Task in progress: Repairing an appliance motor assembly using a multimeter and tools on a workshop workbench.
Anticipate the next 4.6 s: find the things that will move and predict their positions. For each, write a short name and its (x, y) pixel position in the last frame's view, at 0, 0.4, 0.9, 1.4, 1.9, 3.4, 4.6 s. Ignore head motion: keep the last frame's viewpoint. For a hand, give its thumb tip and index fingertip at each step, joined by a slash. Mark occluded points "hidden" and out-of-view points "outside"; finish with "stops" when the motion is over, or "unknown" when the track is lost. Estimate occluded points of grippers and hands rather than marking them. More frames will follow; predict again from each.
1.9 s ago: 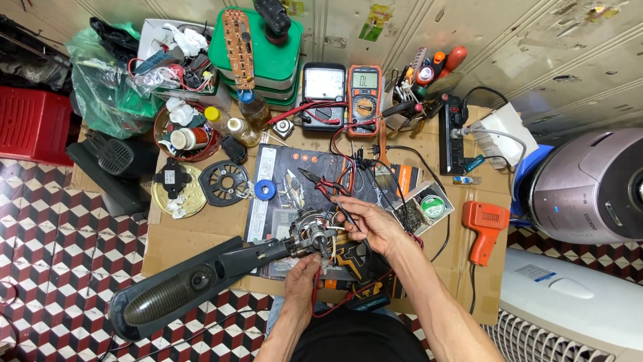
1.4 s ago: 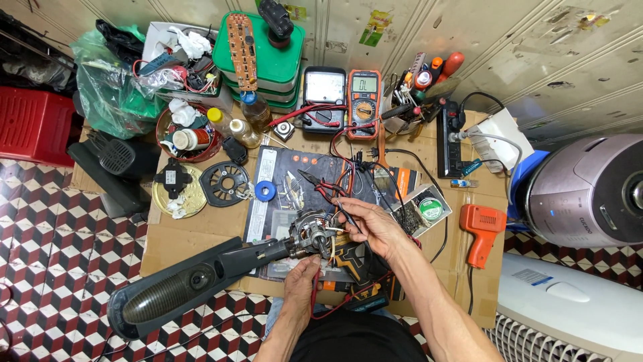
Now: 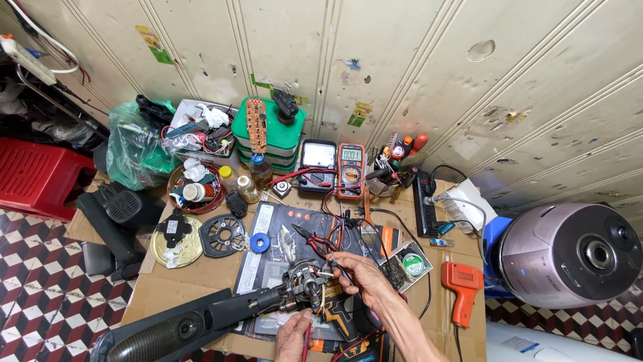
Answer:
black multimeter probe: (344, 274) (345, 272) (333, 307) (330, 308) (331, 309) hidden hidden
left hand: (309, 313)/(312, 312) (307, 307)/(312, 310) (307, 304)/(312, 304) (306, 300)/(310, 299) (315, 306)/(320, 313) (312, 309)/(313, 318) (311, 306)/(312, 309)
right hand: (340, 261)/(330, 257) (342, 259)/(331, 254) (327, 297)/(327, 300) (325, 301)/(325, 304) (323, 299)/(326, 302) (329, 300)/(329, 303) (328, 300)/(330, 307)

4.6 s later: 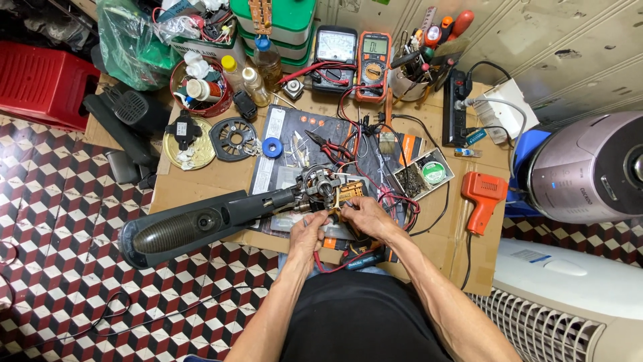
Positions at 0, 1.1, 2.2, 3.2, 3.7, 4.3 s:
red multimeter probe: (318, 233) (278, 225) (279, 243) (332, 242) (360, 236) (352, 227)
black multimeter probe: hidden hidden hidden hidden (387, 240) (376, 231)
left hand: (325, 214)/(327, 217) (263, 191)/(278, 199) (261, 206)/(285, 211) (333, 218)/(332, 214) (329, 219)/(330, 217) (329, 222)/(331, 217)
right hand: (343, 209)/(344, 216) (336, 207)/(332, 213) (333, 209)/(332, 213) (350, 220)/(347, 227) (372, 250)/(370, 253) (366, 237)/(360, 233)

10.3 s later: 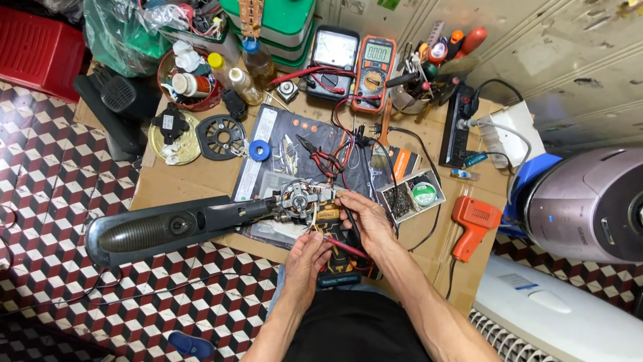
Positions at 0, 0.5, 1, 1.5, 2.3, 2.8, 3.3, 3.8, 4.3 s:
right hand: (345, 200)/(340, 194) (342, 205)/(338, 201) (340, 209)/(336, 206) (338, 213)/(333, 210) (343, 203)/(335, 198) (341, 202)/(332, 198) (343, 196)/(336, 191) stops

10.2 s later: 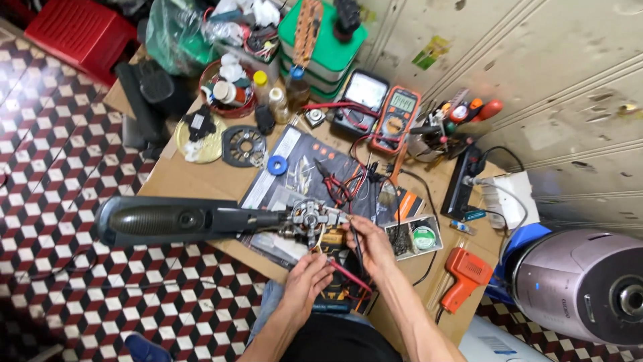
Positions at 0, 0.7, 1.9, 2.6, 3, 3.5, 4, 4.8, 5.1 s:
red multimeter probe: (348, 274) (350, 274) (347, 266) (350, 269) (350, 269) (348, 268) (346, 264) (344, 257) (342, 259)
right hand: (356, 221)/(350, 217) (358, 219)/(351, 215) (356, 219)/(350, 216) (358, 213)/(353, 210) (351, 215)/(347, 211) (350, 231)/(345, 229) (343, 239)/(339, 236) (348, 234)/(343, 232) (347, 234)/(341, 233)

